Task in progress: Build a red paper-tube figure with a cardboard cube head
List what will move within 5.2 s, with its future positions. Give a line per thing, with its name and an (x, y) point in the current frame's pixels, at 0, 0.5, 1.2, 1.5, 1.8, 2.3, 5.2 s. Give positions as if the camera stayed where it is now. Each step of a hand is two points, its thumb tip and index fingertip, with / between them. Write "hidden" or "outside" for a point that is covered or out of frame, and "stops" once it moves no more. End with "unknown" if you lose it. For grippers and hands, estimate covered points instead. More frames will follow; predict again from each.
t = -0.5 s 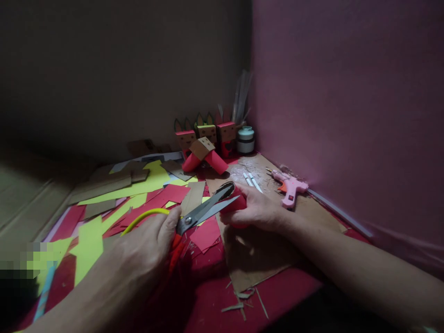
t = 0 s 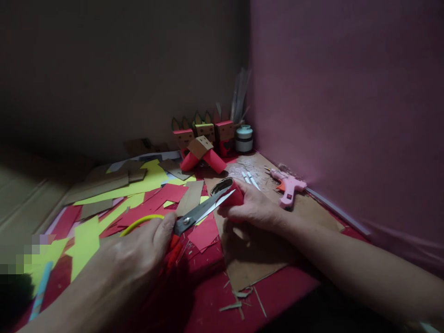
scissors with red and yellow handles: (176, 231) (182, 233) (175, 244) (180, 243) (179, 242) (181, 240) (139, 221)
short red paper tube: (230, 197) (230, 197) (239, 207) (235, 211) (234, 208) (232, 207) (228, 200)
left hand: (154, 240)/(174, 229) (152, 241)/(179, 220) (150, 260)/(175, 244) (150, 258)/(176, 234) (143, 256)/(171, 235) (156, 251)/(174, 243) (134, 217)/(141, 216)
right hand: (220, 217)/(222, 198) (218, 211)/(222, 196) (230, 233)/(221, 207) (223, 238)/(225, 221) (220, 232)/(220, 216) (218, 228)/(220, 213) (222, 217)/(217, 197)

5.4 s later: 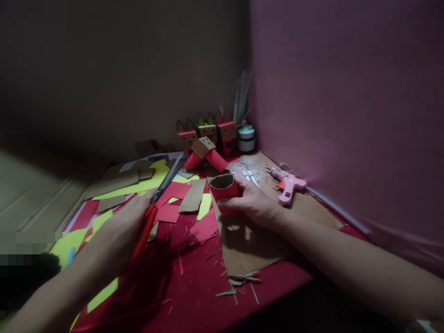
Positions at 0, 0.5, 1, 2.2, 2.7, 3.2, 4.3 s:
scissors with red and yellow handles: (153, 205) (194, 217) (201, 216) (201, 210) (173, 194) hidden (180, 220)
left hand: (149, 215)/(158, 195) (173, 223)/(185, 217) (175, 224)/(185, 217) (172, 219)/(181, 220) (173, 206)/(180, 197) unknown
right hand: (216, 207)/(215, 189) (225, 200)/(223, 186) (223, 200)/(224, 189) (216, 197)/(222, 182) (218, 197)/(219, 183) (223, 206)/(218, 193) (222, 215)/(219, 202)

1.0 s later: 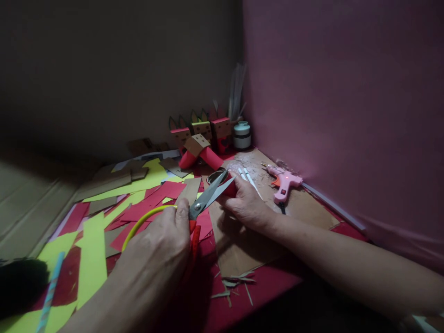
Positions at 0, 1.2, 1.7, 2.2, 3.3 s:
scissors with red and yellow handles: (191, 217) (193, 212) (160, 196) hidden (169, 223)
short red paper tube: (224, 187) (223, 186) (221, 188) (220, 197) (220, 200)
left hand: (165, 226)/(177, 218) (162, 221)/(173, 222) (162, 208)/(171, 198) unknown
right hand: (217, 199)/(217, 188) (208, 197)/(214, 181) (210, 197)/(212, 182) (215, 207)/(210, 193) (214, 216)/(212, 202)

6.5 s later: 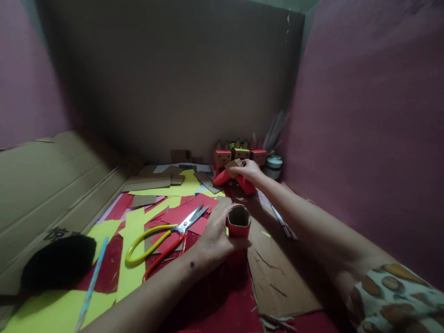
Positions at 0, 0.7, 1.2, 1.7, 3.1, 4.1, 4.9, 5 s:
short red paper tube: (238, 228) (247, 209) (247, 208) (249, 208) (250, 209) (250, 210) (249, 208) (248, 206)
red tube figure with cardboard cube head: (234, 174) (282, 186) (275, 195) (272, 195) (273, 195) (273, 192) (273, 191) (276, 188)
left hand: (255, 243)/(248, 214) (260, 223)/(250, 214) (258, 221)/(252, 209) (263, 222)/(254, 208) (265, 227)/(257, 210) (266, 229)/(257, 213) (259, 226)/(251, 210) (260, 225)/(254, 207)
right hand: (230, 169)/(236, 166) (290, 194)/(289, 177) (283, 203)/(285, 184) (280, 206)/(282, 184) (281, 209)/(281, 180) (283, 207)/(285, 175) (279, 204)/(282, 174) (283, 200)/(288, 175)

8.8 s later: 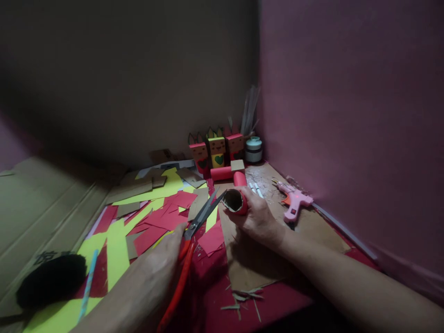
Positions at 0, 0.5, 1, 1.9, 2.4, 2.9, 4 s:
short red paper tube: (235, 203) (235, 203) (235, 205) (234, 206) (239, 210) (247, 216) (246, 221)
left hand: (191, 250)/(200, 232) (193, 246)/(202, 242) (208, 258)/(214, 237) (188, 267)/(199, 258) unknown
right hand: (228, 209)/(229, 199) (228, 209)/(227, 197) (228, 211)/(227, 200) (228, 212)/(228, 201) (235, 214)/(228, 201) (251, 211)/(229, 211) (251, 208)/(234, 225)

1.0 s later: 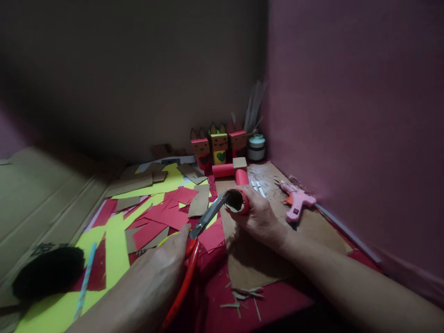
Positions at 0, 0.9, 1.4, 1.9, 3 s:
short red paper tube: (237, 203) (236, 203) (242, 207) (250, 213) (249, 218)
left hand: (210, 255)/(216, 234) (188, 263)/(199, 254) unknown
right hand: (230, 208)/(230, 197) (229, 209)/(230, 198) (238, 211)/(231, 198) (254, 208)/(232, 208) (254, 206)/(237, 223)

